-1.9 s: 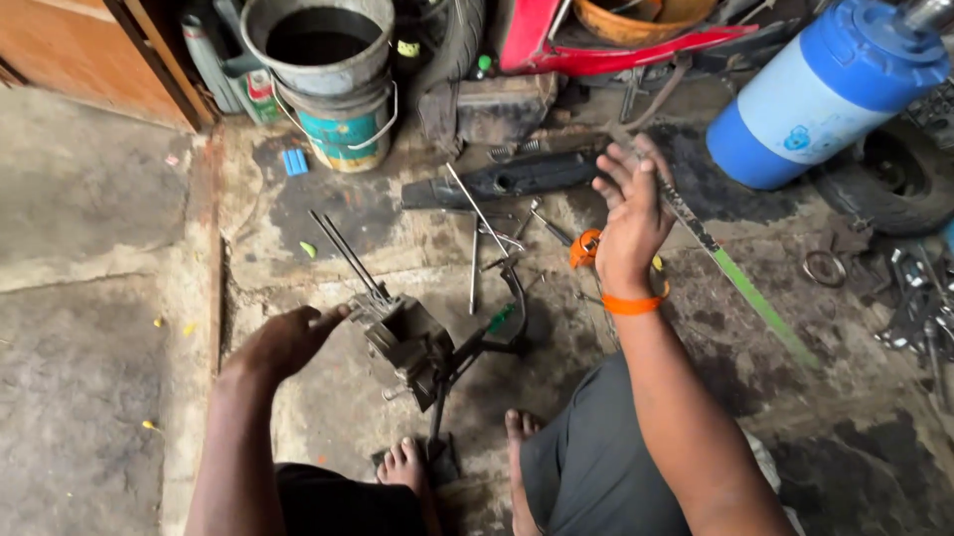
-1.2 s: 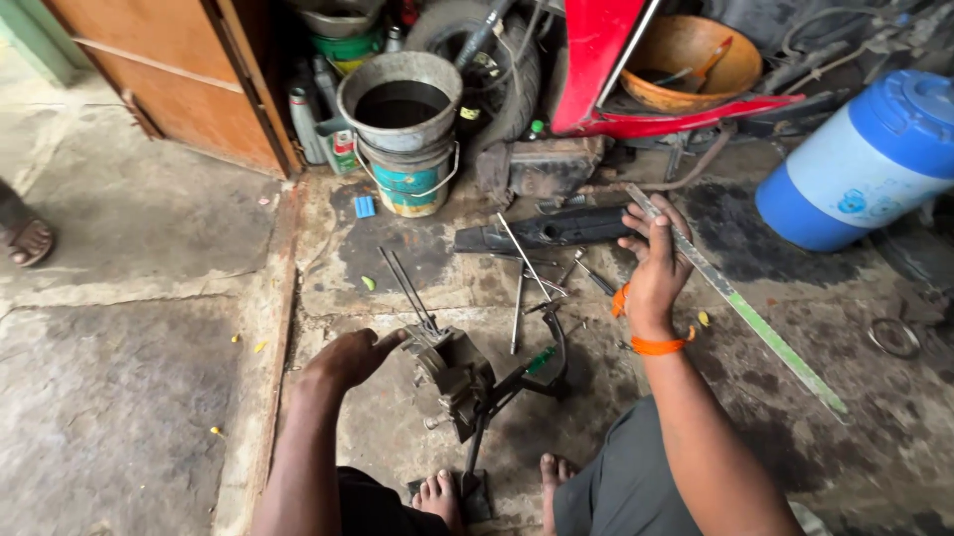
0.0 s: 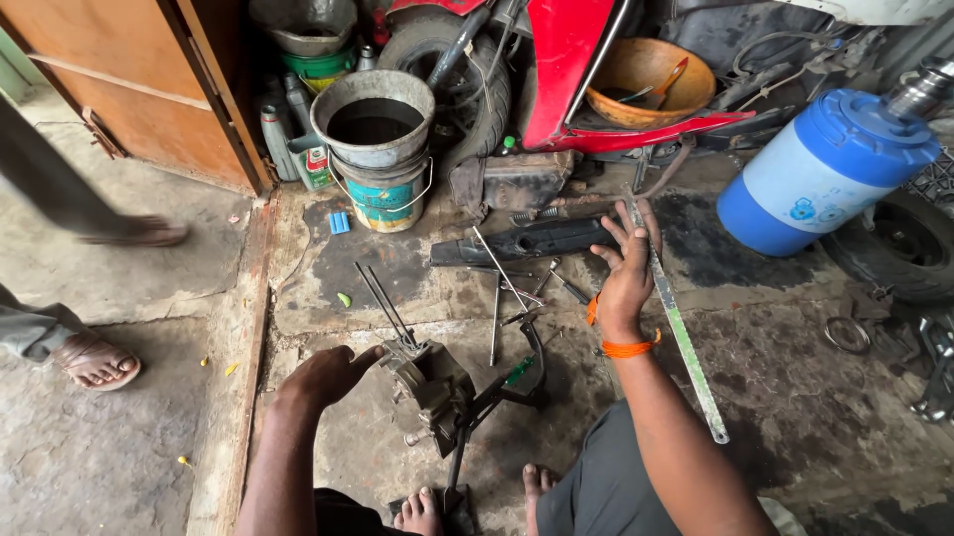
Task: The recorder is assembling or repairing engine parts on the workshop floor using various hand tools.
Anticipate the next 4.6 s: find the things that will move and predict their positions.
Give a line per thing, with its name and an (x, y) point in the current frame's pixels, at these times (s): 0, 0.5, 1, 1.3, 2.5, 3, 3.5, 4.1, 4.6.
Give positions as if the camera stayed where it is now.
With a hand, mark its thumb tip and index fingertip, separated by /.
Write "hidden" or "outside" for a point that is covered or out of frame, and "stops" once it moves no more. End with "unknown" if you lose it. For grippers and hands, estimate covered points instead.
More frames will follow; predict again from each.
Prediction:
green hacksaw blade: (675, 316) (674, 301) (672, 304) (672, 303) (545, 295) (555, 315) (550, 314) (537, 300) (564, 297)
engine crankcase with long studs and stand: (432, 387) (431, 388) (431, 388) (431, 388) (436, 376) (444, 373) (430, 366) (389, 345) (394, 356)
left hand: (383, 349)/(351, 384) (294, 305)/(412, 267) (320, 315)/(438, 282) (319, 316)/(425, 283) (414, 282)/(367, 267) (410, 294)/(385, 254) (339, 331)/(465, 214) (398, 320)/(502, 231) (354, 351)/(504, 231)
right hand: (643, 232)/(642, 203) (622, 227)/(616, 202) (612, 234)/(604, 210) (599, 241)/(589, 222) (471, 329)/(474, 329) (474, 339)/(477, 341) (458, 350)/(479, 328) (518, 297)/(514, 260) (504, 337)/(504, 296)

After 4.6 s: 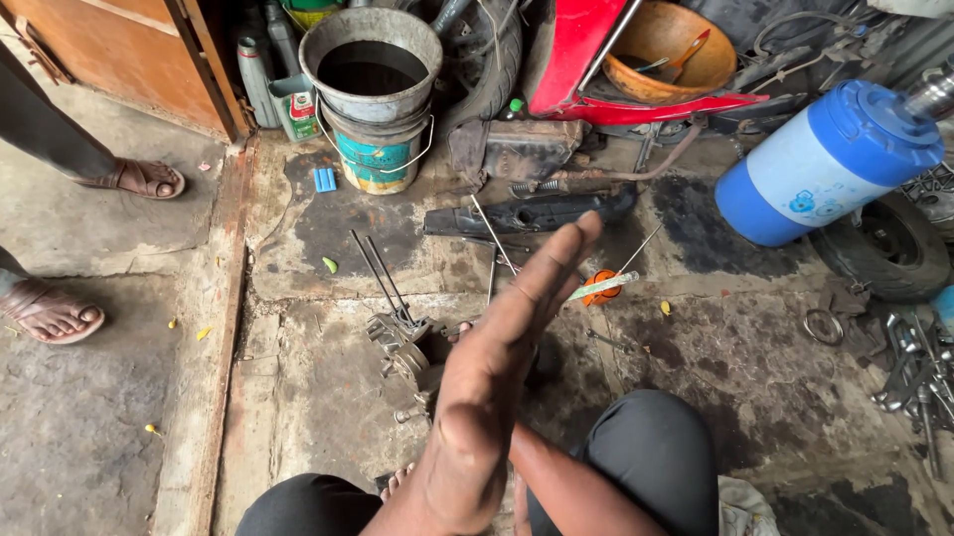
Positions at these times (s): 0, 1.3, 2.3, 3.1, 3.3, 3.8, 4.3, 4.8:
green hacksaw blade: (584, 292) (525, 274) (528, 234) (515, 446) (509, 445) (515, 407) (524, 387) (504, 435)
engine crankcase with long studs and stand: (413, 362) (449, 404) (419, 382) (424, 391) (426, 379) stops
left hand: (443, 426)/(565, 230) (453, 337)/(418, 292) (171, 302)/(205, 294) (430, 378)/(396, 356) (425, 384)/(398, 341) stops
right hand: (513, 329)/(521, 288) (453, 319)/(459, 307) (460, 297)/(451, 307) (454, 350)/(458, 335) (455, 345)/(454, 336) (450, 333)/(451, 323) (446, 340)/(445, 335) (449, 345)/(447, 336)

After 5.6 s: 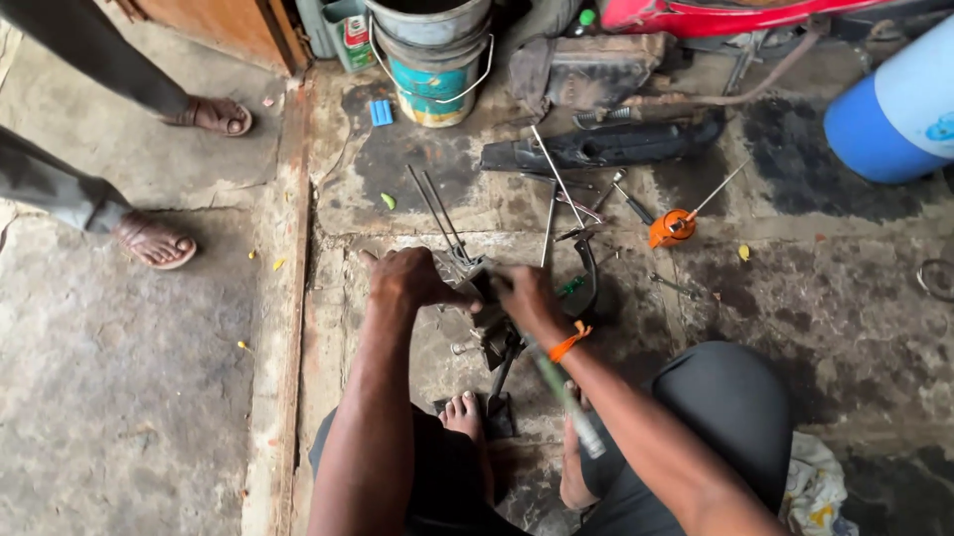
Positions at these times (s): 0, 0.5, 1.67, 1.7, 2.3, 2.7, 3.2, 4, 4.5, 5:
engine crankcase with long studs and stand: (486, 310) (496, 309) (493, 305) (490, 303) (481, 337) (487, 325) (482, 320) (488, 315) (484, 348) (476, 319)
left hand: (475, 313)/(423, 299) (471, 317)/(419, 302) (468, 317)/(416, 296) (467, 315)/(415, 296) (495, 286)/(448, 250) (431, 178)/(436, 161) (448, 273)/(418, 247) (477, 282)/(434, 296) (721, 105)/outside (456, 218)/(406, 204)
right hand: (495, 275)/(492, 263) (495, 280)/(490, 267) (486, 287)/(482, 275) (483, 291)/(477, 278) (556, 195)/(552, 174) (486, 173)/(489, 161) (513, 245)/(486, 220) (483, 269)/(474, 251) (467, 302)/(469, 299) (465, 276)/(460, 268)

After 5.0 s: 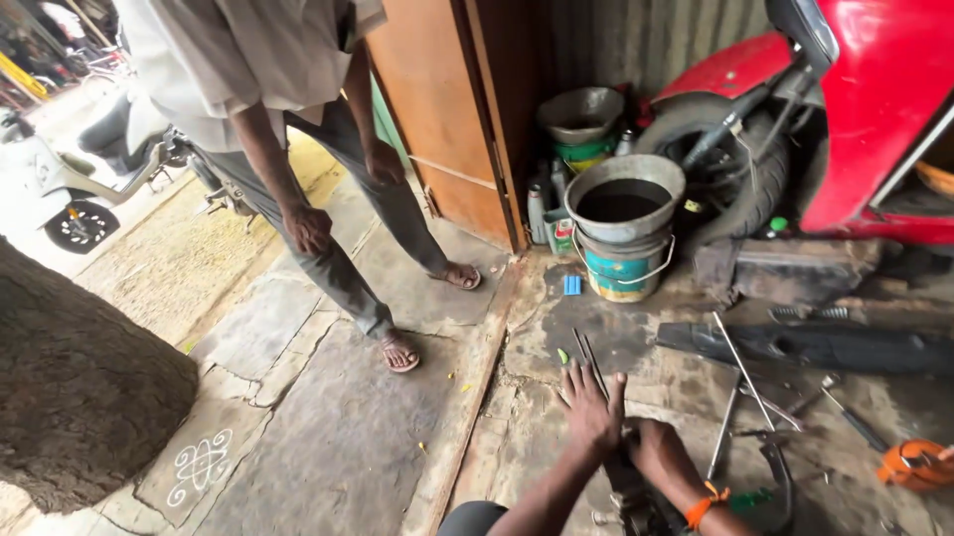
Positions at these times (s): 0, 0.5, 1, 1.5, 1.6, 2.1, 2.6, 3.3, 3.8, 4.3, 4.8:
engine crankcase with long studs and stand: (632, 485) (636, 478) (635, 489) (617, 465) (620, 452) (633, 502) (622, 488) (611, 461) (627, 481) (640, 499) (632, 484)
left hand: (624, 376)/(584, 355) (613, 375)/(579, 358) (509, 288)/(496, 268) (518, 327)/(488, 269) (557, 340)/(512, 276) (618, 355)/(602, 296) (506, 353)/(505, 317) (527, 238)/(536, 231) (629, 374)/(590, 315) (628, 394)/(589, 364) (577, 390)/(569, 384)
right hand: (628, 436)/(625, 427) (639, 439)/(645, 428) (636, 447)/(634, 433) (621, 422)/(622, 412) (624, 419)/(626, 407) (619, 454)/(619, 450) (615, 448)/(615, 437) (618, 432)/(620, 420) (631, 435)/(633, 424) (628, 454)/(626, 448) (630, 457)/(633, 452)

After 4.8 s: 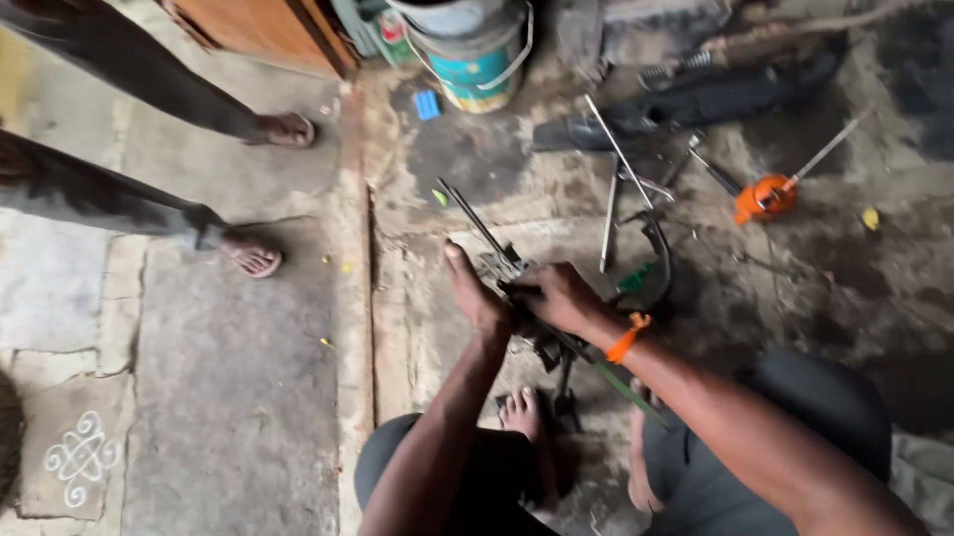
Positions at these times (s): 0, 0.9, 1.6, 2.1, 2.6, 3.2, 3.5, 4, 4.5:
green hacksaw blade: (590, 359) (616, 354) (585, 358) (647, 278) (682, 277) (656, 247) (663, 244) (674, 239) (675, 262)
left hand: (450, 251)/(443, 241) (454, 247)/(453, 236) (462, 244)/(457, 236) (315, 221)/(340, 201) (327, 230)/(347, 214) (569, 295)/(519, 268) (319, 218)/(295, 201) (210, 268)/(243, 250) (172, 264)/(239, 199)
right hand: (523, 291)/(525, 283) (527, 281)/(520, 274) (526, 291)/(521, 282) (595, 160)/(590, 147) (553, 226)/(555, 216) (571, 260)/(568, 258) (575, 256)/(555, 250) (571, 254)/(564, 246) (569, 268)/(567, 268)

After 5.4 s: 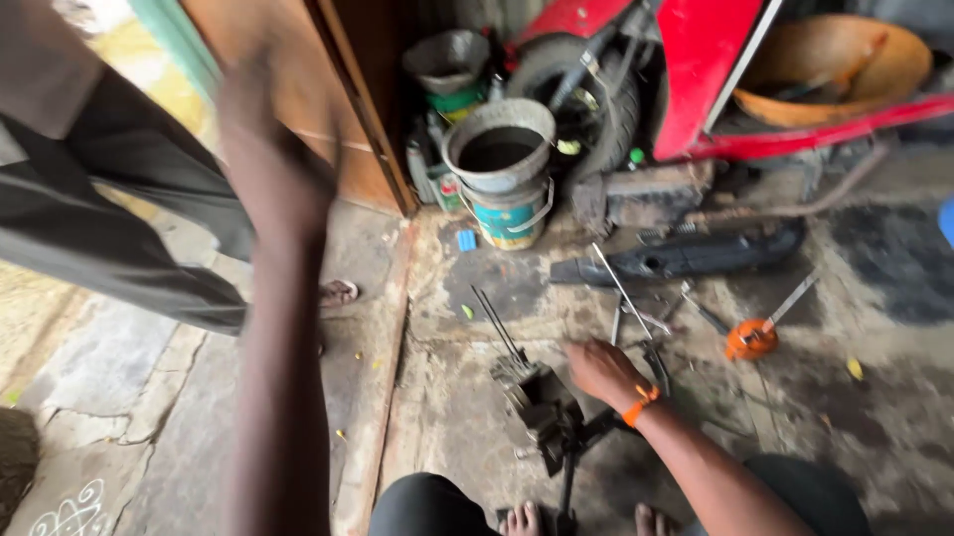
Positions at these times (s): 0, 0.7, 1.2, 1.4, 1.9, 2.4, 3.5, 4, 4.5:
green hacksaw blade: hidden (627, 454) (626, 464) (621, 458) (616, 475) (624, 470) hidden (589, 322) (579, 270)
engine crankcase with long studs and stand: (543, 406) (546, 387) (542, 382) (542, 383) (543, 385) (544, 383) (550, 400) (550, 400) (534, 392)
left hand: (314, 104)/(275, 51) (510, 317)/(498, 311) (512, 315)/(502, 311) (512, 317)/(500, 312) (510, 318)/(499, 312) (511, 315)/(501, 311) (515, 317)/(572, 314) (550, 345)/(511, 315) (530, 329)/(503, 326)
right hand: (580, 359)/(572, 353) (557, 367)/(542, 355) (557, 370)/(552, 355) (557, 370)/(546, 351) (563, 378)/(550, 359) (553, 379)/(544, 356) unknown

